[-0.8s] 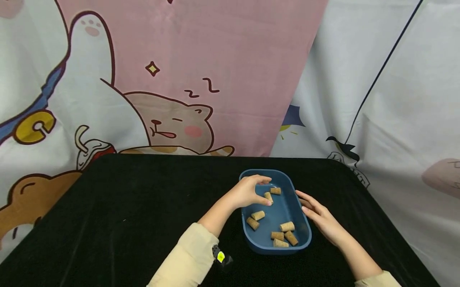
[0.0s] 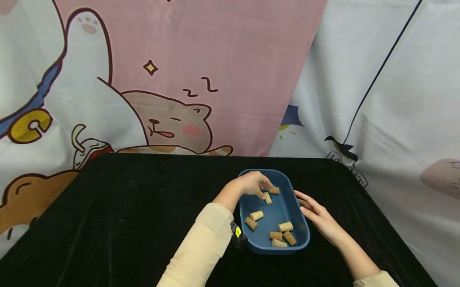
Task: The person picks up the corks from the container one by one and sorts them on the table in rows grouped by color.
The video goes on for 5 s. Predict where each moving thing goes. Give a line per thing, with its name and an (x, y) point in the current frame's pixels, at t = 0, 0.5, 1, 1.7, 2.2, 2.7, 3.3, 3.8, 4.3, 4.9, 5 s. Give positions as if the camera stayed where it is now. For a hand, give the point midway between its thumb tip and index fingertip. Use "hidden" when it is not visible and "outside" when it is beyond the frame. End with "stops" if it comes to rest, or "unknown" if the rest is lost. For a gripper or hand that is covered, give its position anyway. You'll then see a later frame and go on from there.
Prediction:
light beige cork: (267, 199) (268, 198) (269, 199) (274, 193) (273, 186) (263, 183) (239, 176) (226, 175) (220, 181) (218, 190) (218, 190)
left hand: (274, 194) (273, 197) (275, 199) (278, 194) (277, 184) (268, 180) (243, 172) (229, 172) (224, 179) (223, 187) (222, 187)

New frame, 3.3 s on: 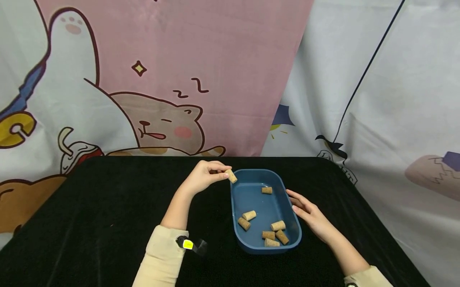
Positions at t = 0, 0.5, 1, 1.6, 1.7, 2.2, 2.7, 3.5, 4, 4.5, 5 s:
light beige cork: (231, 176) (218, 176) (212, 182) (210, 191) stops
left hand: (235, 172) (221, 173) (216, 179) (215, 187) (215, 188) (215, 187) (220, 174) (263, 188) (280, 211) (283, 222) (285, 227)

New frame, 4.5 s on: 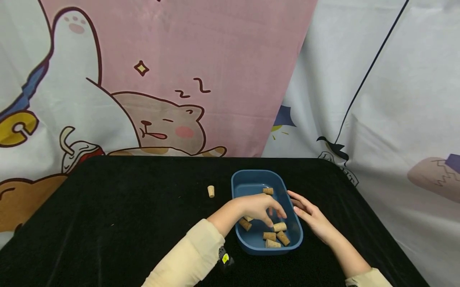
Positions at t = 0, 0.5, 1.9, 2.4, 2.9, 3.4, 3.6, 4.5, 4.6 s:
light beige cork: (280, 227) (280, 228) (265, 200) (241, 182) (221, 176) (206, 180) (204, 183) (201, 192) (201, 192)
left hand: (285, 223) (287, 228) (271, 201) (247, 184) (227, 178) (211, 182) (208, 184) (206, 193) (206, 193)

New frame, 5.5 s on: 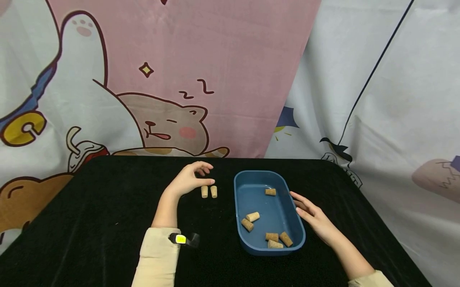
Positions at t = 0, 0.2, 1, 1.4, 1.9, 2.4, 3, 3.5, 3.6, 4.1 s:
light beige cork: (253, 217) (253, 217) (253, 217) (253, 217) (253, 217) (254, 217) (254, 214) (258, 210) (259, 210) (258, 203)
left hand: (218, 175) (228, 174) (263, 196) (268, 209) (264, 214) (264, 218) (263, 216) (267, 211) (268, 210) (267, 202)

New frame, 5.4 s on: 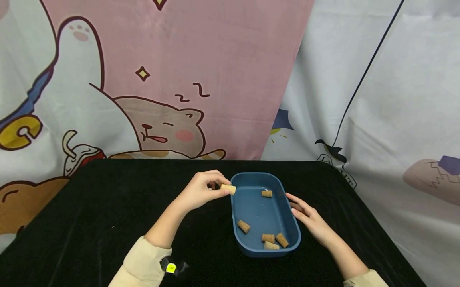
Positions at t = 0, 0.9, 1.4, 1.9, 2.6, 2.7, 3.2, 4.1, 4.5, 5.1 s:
light beige cork: (228, 189) (195, 185) (189, 188) (189, 192) stops
left hand: (234, 190) (203, 182) (195, 184) (193, 189) (195, 192) (195, 192) (195, 183) (252, 215) (273, 235) (275, 244)

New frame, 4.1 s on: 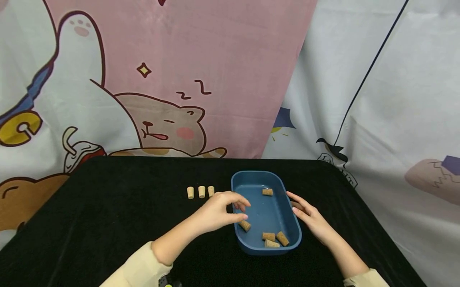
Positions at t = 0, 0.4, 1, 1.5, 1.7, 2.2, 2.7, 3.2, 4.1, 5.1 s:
light beige cork: (272, 244) (272, 244) (272, 244) (274, 244) (274, 243) (275, 243) (279, 236) (275, 224) (243, 192) (203, 176)
left hand: (254, 213) (274, 234) (276, 243) (277, 245) (278, 245) (278, 243) (281, 235) (279, 222) (250, 187) (207, 171)

